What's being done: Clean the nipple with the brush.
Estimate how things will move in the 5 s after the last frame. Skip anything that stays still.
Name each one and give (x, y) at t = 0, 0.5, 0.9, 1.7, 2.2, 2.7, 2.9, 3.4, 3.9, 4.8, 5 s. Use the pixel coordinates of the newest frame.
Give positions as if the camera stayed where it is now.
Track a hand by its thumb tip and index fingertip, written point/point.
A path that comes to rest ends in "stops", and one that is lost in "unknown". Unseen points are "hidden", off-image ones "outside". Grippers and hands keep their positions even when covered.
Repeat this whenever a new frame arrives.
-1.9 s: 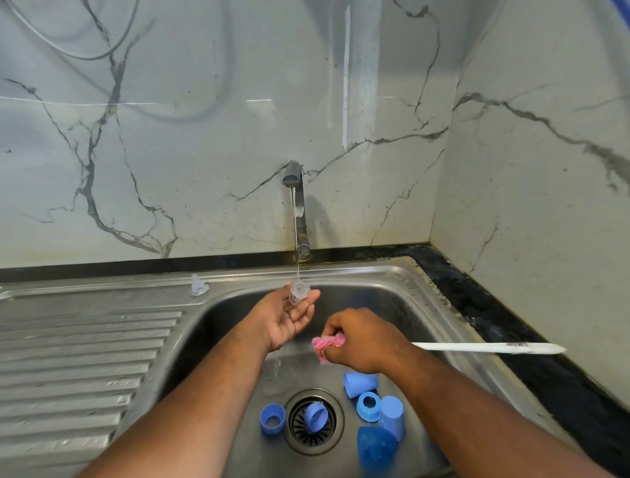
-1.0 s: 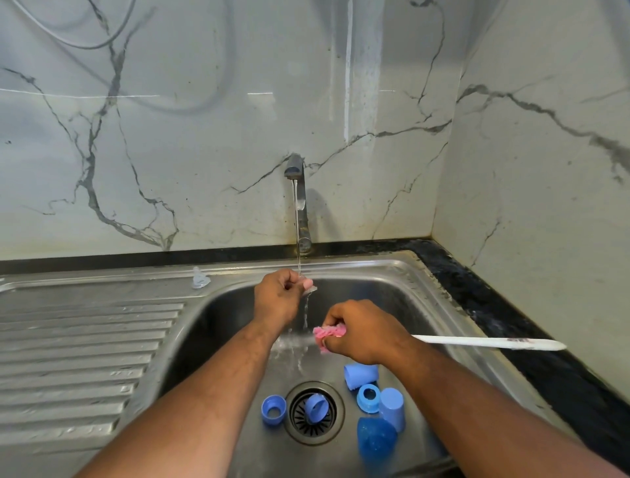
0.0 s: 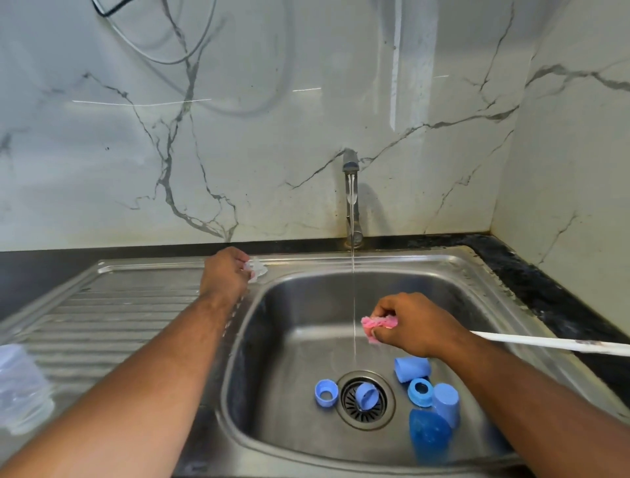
white-handled brush with pink head: (498, 337) (504, 337) (537, 345) (565, 349) (562, 348) (554, 343) (537, 334) (492, 318) (511, 321) (485, 310) (502, 315)
clear bottle nipple: hidden hidden hidden hidden (399, 326) (351, 280) (349, 289) (353, 293) (363, 284) (366, 280) (367, 279)
left hand: (251, 275)/(248, 262) (253, 280)/(232, 259) (348, 301)/(341, 286) (431, 349)/(420, 333) (394, 331)/(393, 332) (349, 281)/(354, 282) (346, 293)/(352, 293) (352, 285)/(361, 291) (359, 281)/(366, 284) (359, 281)/(367, 281) (362, 280)/(372, 279)
right hand: (372, 332)/(375, 325) (375, 331)/(377, 323) (393, 302)/(404, 308) (432, 275)/(433, 269) (427, 274)/(430, 266) (416, 270)/(416, 261) (401, 269)/(400, 252) (365, 291)/(365, 268) (382, 276)/(385, 258) (364, 291)/(362, 277) (380, 276)/(379, 266)

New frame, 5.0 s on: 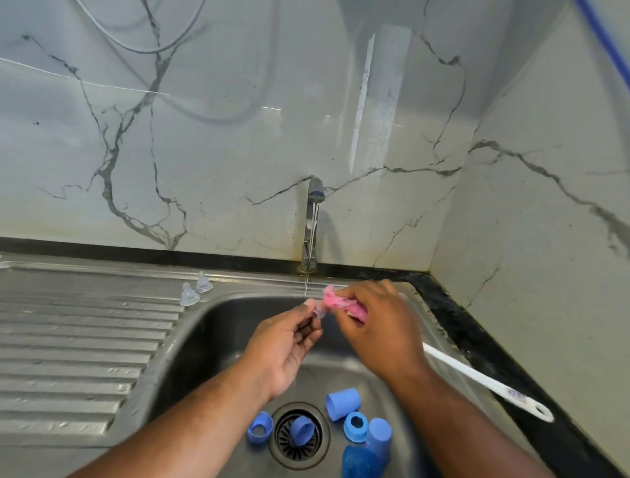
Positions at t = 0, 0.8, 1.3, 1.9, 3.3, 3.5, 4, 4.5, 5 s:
white-handled brush with pink head: (440, 356) (423, 342) (428, 350) (438, 337) (423, 348) (443, 353) (432, 342) (439, 360) (440, 366)
clear bottle nipple: (319, 309) (308, 315) (301, 320) (300, 312) (302, 313) (302, 311) (305, 303) (318, 303) (323, 304)
left hand: (315, 310)/(324, 309) (314, 314)/(331, 313) (310, 313)/(325, 315) (304, 312)/(316, 312) (301, 313)/(305, 319) (299, 301)/(318, 312) (312, 306)/(322, 307) stops
right hand: (332, 307)/(333, 297) (315, 319)/(312, 303) (317, 320)/(311, 303) (327, 327)/(319, 313) (310, 337)/(301, 324) (328, 324)/(321, 310) (325, 325)/(319, 306) (332, 310)/(331, 297) (338, 304)/(344, 297)

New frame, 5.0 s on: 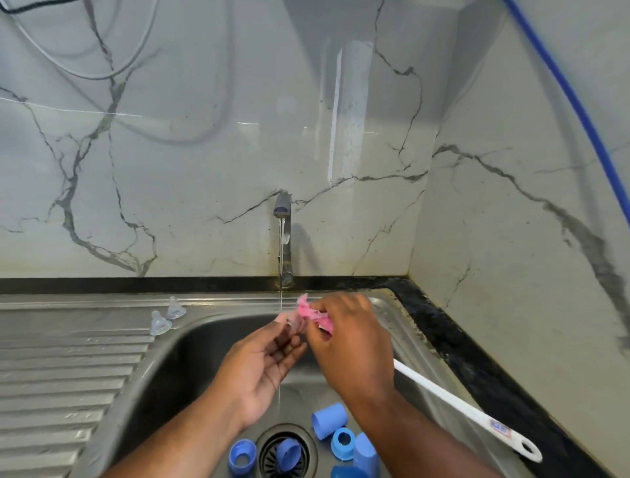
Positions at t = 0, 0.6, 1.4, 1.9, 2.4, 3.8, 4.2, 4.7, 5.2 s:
white-handled brush with pink head: (413, 376) (420, 371) (415, 372) (425, 363) (428, 370) (423, 373) (416, 372) (461, 402) (335, 328)
clear bottle nipple: (294, 321) (294, 322) (297, 334) (299, 324) (297, 332) (295, 317) (289, 326) (291, 331) (301, 329)
left hand: (285, 323)/(297, 323) (284, 328)/(296, 326) (299, 334)/(309, 337) (295, 327)/(307, 318) (297, 332)/(308, 334) (291, 329)/(297, 310) (281, 319)/(297, 331) (283, 318)/(298, 337) (295, 328)/(302, 324)
right hand: (309, 320)/(315, 313) (312, 319)/(316, 313) (307, 324)/(305, 315) (323, 309)/(324, 299) (306, 329)/(309, 306) (309, 322)/(311, 306) (298, 330)/(291, 287) (304, 336)/(302, 330) (309, 327)/(310, 308)

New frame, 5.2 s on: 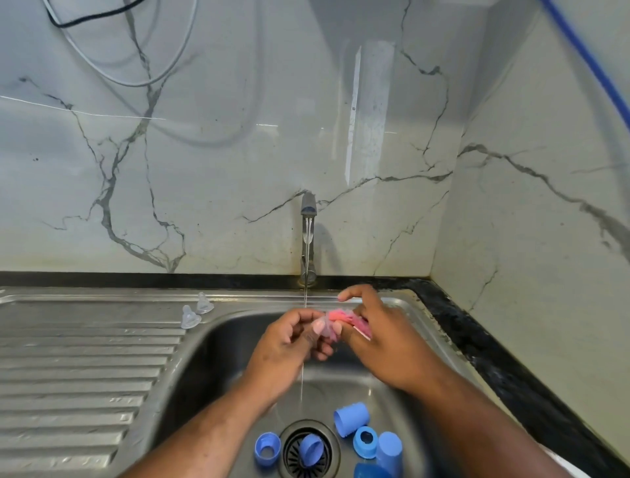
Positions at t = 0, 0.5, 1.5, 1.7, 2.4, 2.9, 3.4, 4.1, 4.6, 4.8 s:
white-handled brush with pink head: (362, 326) (469, 393) (452, 378) (451, 374) (451, 374) (441, 366) (450, 374) (466, 355) (431, 358) (465, 380)
clear bottle nipple: (328, 326) (310, 329) (318, 331) (312, 331) (320, 333) (310, 329) (310, 331) (317, 327) (307, 327) (304, 324)
left hand: (322, 324)/(328, 321) (312, 307)/(321, 339) (314, 328)/(324, 346) (309, 326)/(323, 344) (316, 324)/(328, 344) (312, 327)/(325, 344) (309, 323)/(321, 343) (309, 319)/(322, 339) (306, 324)/(318, 343) (297, 312)/(308, 334)
right hand: (336, 324)/(337, 305) (318, 334)/(317, 322) (323, 326)/(320, 319) (320, 329)/(316, 319) (325, 320)/(323, 309) (319, 331)/(312, 319) (321, 329)/(313, 310) (349, 321)/(330, 310) (328, 329)/(309, 319) (352, 324)/(342, 313)

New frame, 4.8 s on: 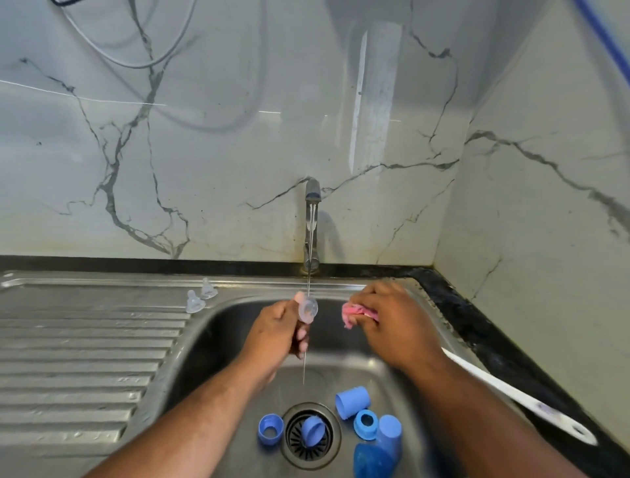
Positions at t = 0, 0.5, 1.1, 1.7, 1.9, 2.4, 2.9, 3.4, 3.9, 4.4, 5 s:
white-handled brush with pink head: (467, 366) (463, 378) (460, 379) (461, 381) stops
clear bottle nipple: (307, 309) (297, 311) (309, 304) (316, 309) (312, 306) (308, 312) (313, 309) (311, 302) (309, 299) (312, 296) (311, 292)
left hand: (301, 297)/(312, 319) (302, 304)/(304, 299) (315, 306)/(315, 296) (322, 303)/(321, 293) (317, 304)/(318, 296) (309, 303)/(317, 295) (325, 302)/(314, 307) (306, 292)/(315, 284) (323, 294)/(310, 293) (306, 287)/(317, 279) (327, 287)/(311, 290)
right hand: (355, 310)/(345, 299) (346, 326)/(342, 333) (344, 329)/(340, 337) (343, 331)/(339, 338) (342, 332)/(339, 338) (341, 334)/(338, 336) (337, 335)/(335, 337) (336, 338)/(334, 337) (334, 340)/(333, 339) (332, 344)/(331, 339) (332, 346)/(331, 340)

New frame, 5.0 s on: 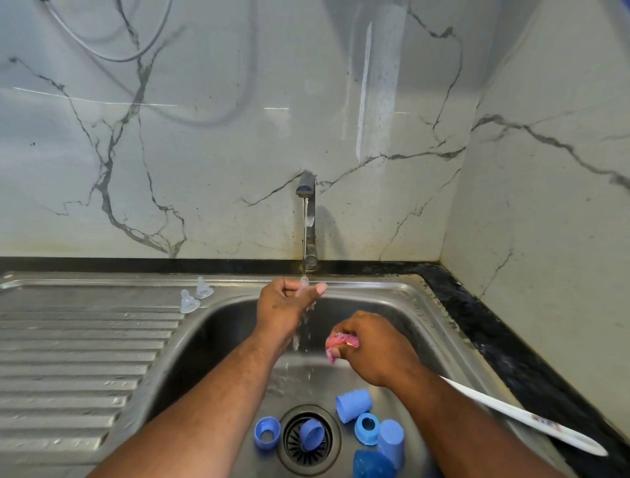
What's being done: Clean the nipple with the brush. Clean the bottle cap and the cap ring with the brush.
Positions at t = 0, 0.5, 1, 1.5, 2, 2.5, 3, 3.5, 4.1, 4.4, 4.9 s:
white-handled brush with pink head: (465, 390) (464, 390) (464, 392) (463, 390) (464, 390) (442, 381) (441, 388) (451, 393) (480, 390) (480, 393) (474, 393)
clear bottle nipple: (306, 291) (305, 293) (311, 292) (310, 291) (309, 305) (295, 315) (158, 307) (152, 317) stops
left hand: (323, 285)/(307, 288) (299, 279)/(314, 281) (315, 284)/(314, 274) (306, 278)/(317, 277) (310, 293)/(309, 291) (303, 310)/(292, 311) (159, 299)/(155, 291) (151, 315)/(146, 307) (233, 309)/(237, 297) (282, 396)/(284, 389) (267, 458)/(263, 433)
right hand: (328, 347)/(327, 341) (328, 349)/(327, 345) (328, 350)/(327, 346) (327, 352)/(326, 347) (326, 353)/(326, 349) (311, 339)/(306, 331) (302, 360)/(301, 362) (301, 366)/(298, 360) (347, 350)/(342, 355) (347, 352)/(341, 356) (338, 363)/(337, 354)

